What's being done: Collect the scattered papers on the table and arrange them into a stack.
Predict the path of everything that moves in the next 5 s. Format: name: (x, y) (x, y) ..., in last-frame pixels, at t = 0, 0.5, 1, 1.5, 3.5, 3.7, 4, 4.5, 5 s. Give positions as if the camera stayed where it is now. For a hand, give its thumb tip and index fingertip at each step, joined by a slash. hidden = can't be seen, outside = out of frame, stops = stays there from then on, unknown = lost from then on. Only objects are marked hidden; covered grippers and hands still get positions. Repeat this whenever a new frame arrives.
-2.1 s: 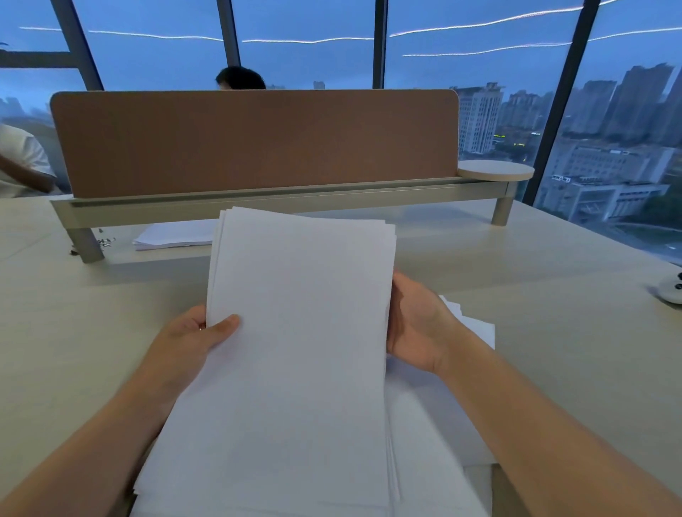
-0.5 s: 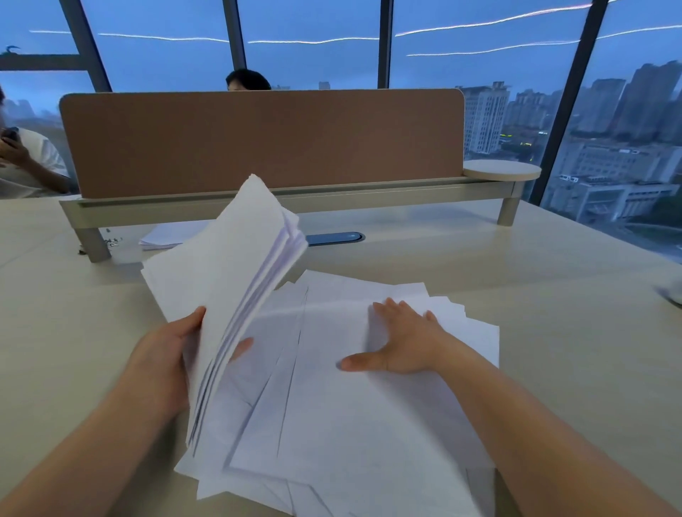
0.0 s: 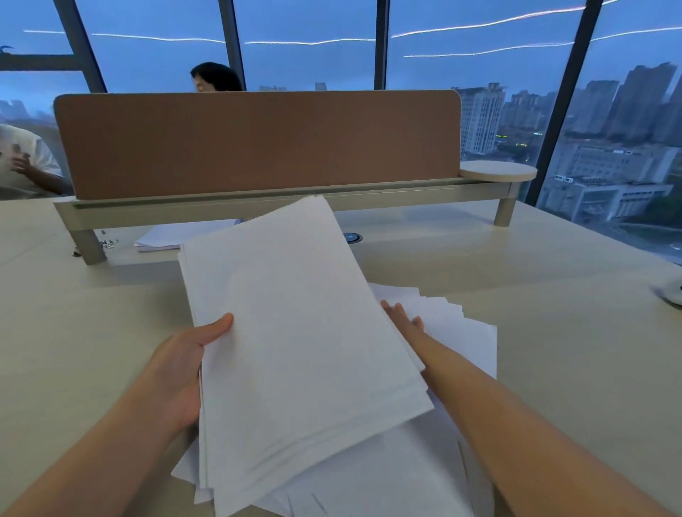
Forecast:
stack of white paper: (293, 341) (321, 373) (295, 389) (302, 390) hidden (266, 326) (297, 357) (299, 365) (279, 348)
few white paper sheets: hidden hidden hidden hidden (351, 379) (373, 390) (404, 400) (390, 321) (411, 375)
left hand: (234, 320)/(255, 321) (270, 344)/(285, 349) (257, 352)/(247, 338) (251, 349)/(262, 342) unknown
right hand: (367, 322)/(376, 304) (385, 315)/(384, 323) (411, 276)/(403, 289) (380, 287)/(382, 289) (390, 302)/(390, 306) (395, 302)/(390, 307) (395, 303)/(387, 300) (382, 314)/(369, 313) (381, 317)/(374, 317)

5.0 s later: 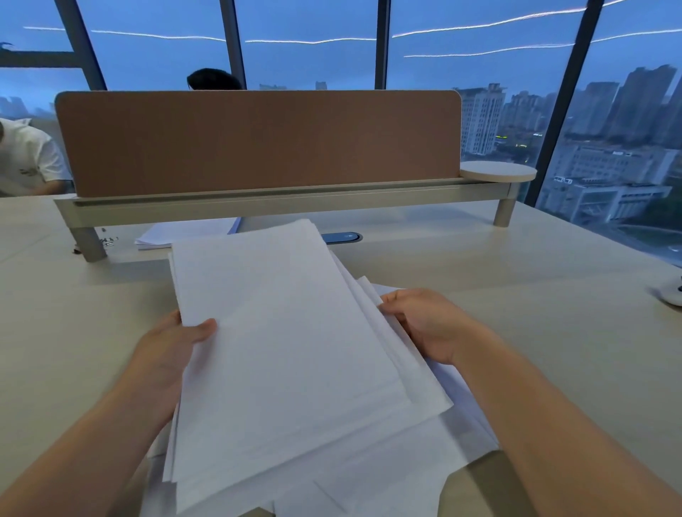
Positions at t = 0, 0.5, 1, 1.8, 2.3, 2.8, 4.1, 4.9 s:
stack of white paper: (279, 346) (290, 359) (318, 383) (277, 357) (290, 357) (297, 362) (346, 328) (344, 352)
few white paper sheets: (410, 373) (419, 366) (443, 373) (400, 341) (391, 314) (405, 319) hidden hidden
white paper sheet: hidden hidden hidden hidden (184, 319) (184, 319) (242, 276) (224, 332)
left hand: (217, 326)/(220, 305) (243, 328)/(255, 315) (269, 352)/(275, 346) (218, 321)/(225, 313) (234, 326)/(243, 323) (242, 327)/(256, 324) (216, 315)/(180, 312) (229, 310)/(241, 303)
right hand: (381, 316)/(374, 315) (390, 305)/(379, 308) (403, 308)/(400, 306) (415, 351)/(383, 342) (400, 291)/(397, 284) (397, 282)/(382, 290) (399, 296)/(393, 286) (389, 293)/(369, 294)

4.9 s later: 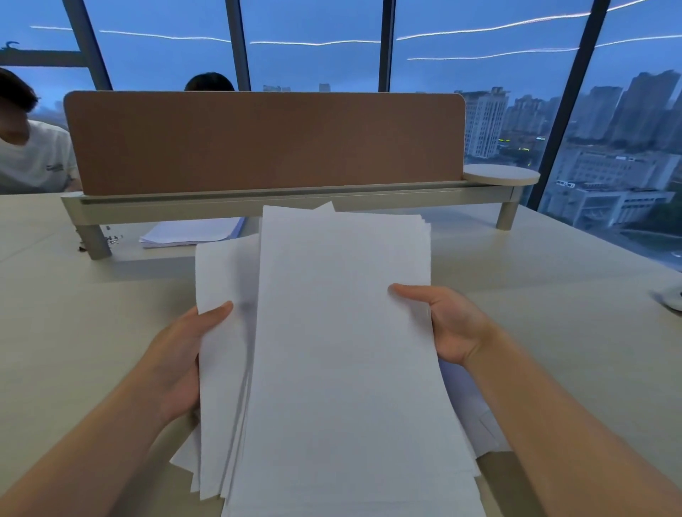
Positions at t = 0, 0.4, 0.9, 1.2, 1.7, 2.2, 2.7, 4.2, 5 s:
stack of white paper: (346, 352) (345, 363) (363, 359) (361, 352) (369, 369) (306, 367) (294, 368) (208, 282) (233, 281)
white paper sheet: (229, 330) (224, 337) (182, 279) (168, 266) (252, 310) hidden hidden hidden hidden
few white paper sheets: hidden hidden hidden hidden hidden hidden hidden (326, 379) (337, 393)
left hand: (233, 309)/(245, 302) (253, 324)/(266, 316) (166, 283)/(189, 275) (143, 276)/(175, 270) (217, 293)/(230, 288) (257, 314)/(256, 312) (234, 305)/(230, 296) (202, 317)/(210, 308) (219, 318)/(233, 317)
right hand: (392, 294)/(372, 295) (393, 290)/(372, 294) (406, 295)/(400, 296) (410, 288)/(406, 291) (395, 294)/(387, 293) (351, 308)/(342, 302) (337, 315)/(332, 304) (358, 368)/(394, 309) (365, 338)/(368, 325)

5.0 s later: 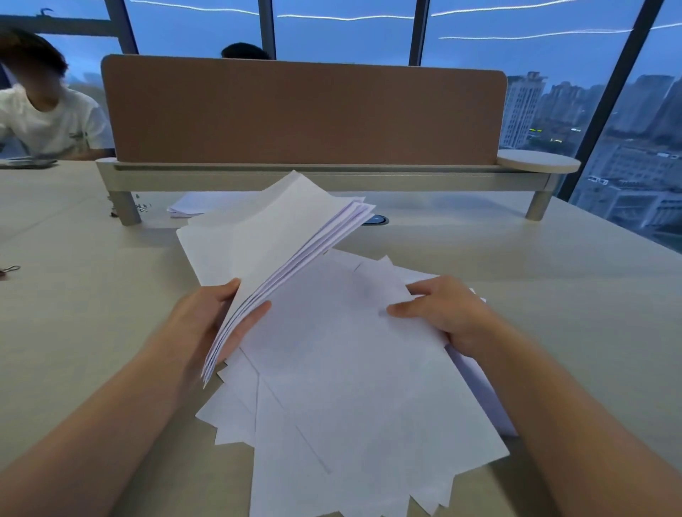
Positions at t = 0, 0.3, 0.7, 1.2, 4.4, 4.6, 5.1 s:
stack of white paper: (261, 250) (263, 248) (305, 294) (312, 299) (333, 329) (319, 339) (347, 361)
few white paper sheets: (357, 368) (359, 323) (373, 407) (349, 426) hidden hidden hidden
left hand: (247, 286)/(259, 286) (236, 274)/(251, 281) (255, 282)/(265, 276) (253, 278)/(259, 272) (284, 294)/(290, 295) (273, 301)/(276, 297) (283, 302)/(296, 297)
right hand: (389, 316)/(391, 303) (407, 287)/(401, 286) (390, 288)/(382, 281) (403, 279)/(389, 290) (385, 282)/(391, 291) (404, 274)/(393, 267) (407, 280)/(393, 265)

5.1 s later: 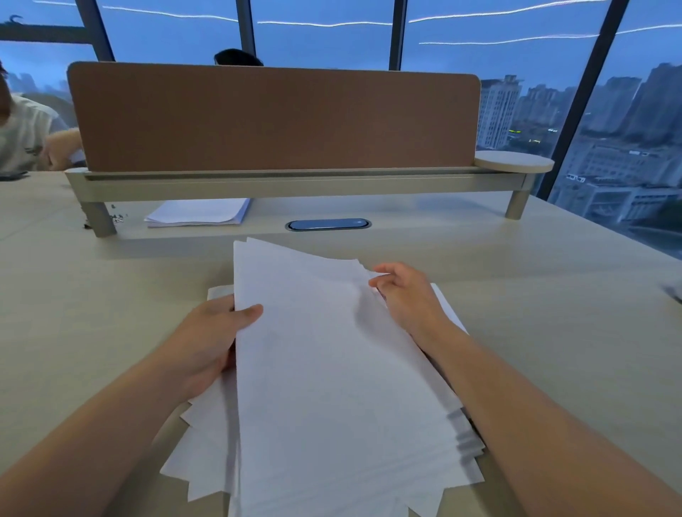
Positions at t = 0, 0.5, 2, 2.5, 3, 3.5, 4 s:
stack of white paper: (330, 368) (309, 340) hidden (242, 263) (239, 259) (288, 292) (324, 294)
white paper sheet: hidden hidden (332, 372) (328, 353) (342, 340) hidden hidden
left hand: (262, 311)/(276, 305) (245, 302)/(254, 292) unknown
right hand: (388, 283)/(374, 269) (363, 264)/(381, 255) (340, 358)/(358, 286) (345, 345)/(370, 273) (381, 297)/(375, 291) (364, 266)/(349, 268) (368, 283)/(369, 292)

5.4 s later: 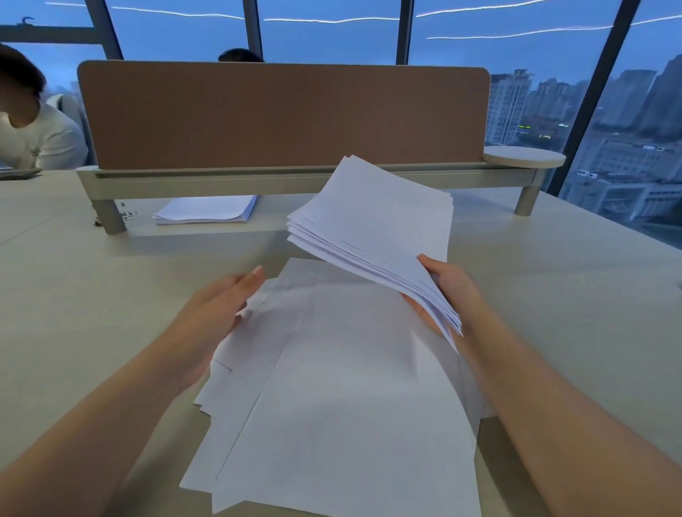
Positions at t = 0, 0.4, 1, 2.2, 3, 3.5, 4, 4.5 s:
stack of white paper: (378, 235) (378, 243) (384, 234) (380, 245) (407, 250) (387, 260) (365, 281) (349, 276)
loose bunch of white papers: (341, 389) (341, 389) (342, 388) (310, 368) (316, 367) (301, 366) (278, 387) (236, 335)
left hand: (266, 267)/(268, 272) (249, 256)/(266, 284) (288, 330)/(267, 281) (257, 306)/(250, 266) (240, 284)/(266, 266) (244, 294)/(242, 304) (241, 289)/(243, 303) (222, 287)/(217, 303)
right hand: (413, 260)/(402, 269) (416, 260)/(403, 270) (420, 261)/(402, 268) (432, 252)/(417, 263) (438, 265)/(430, 276) (425, 266)/(419, 276) (407, 260)/(403, 267) (393, 263)/(382, 269)

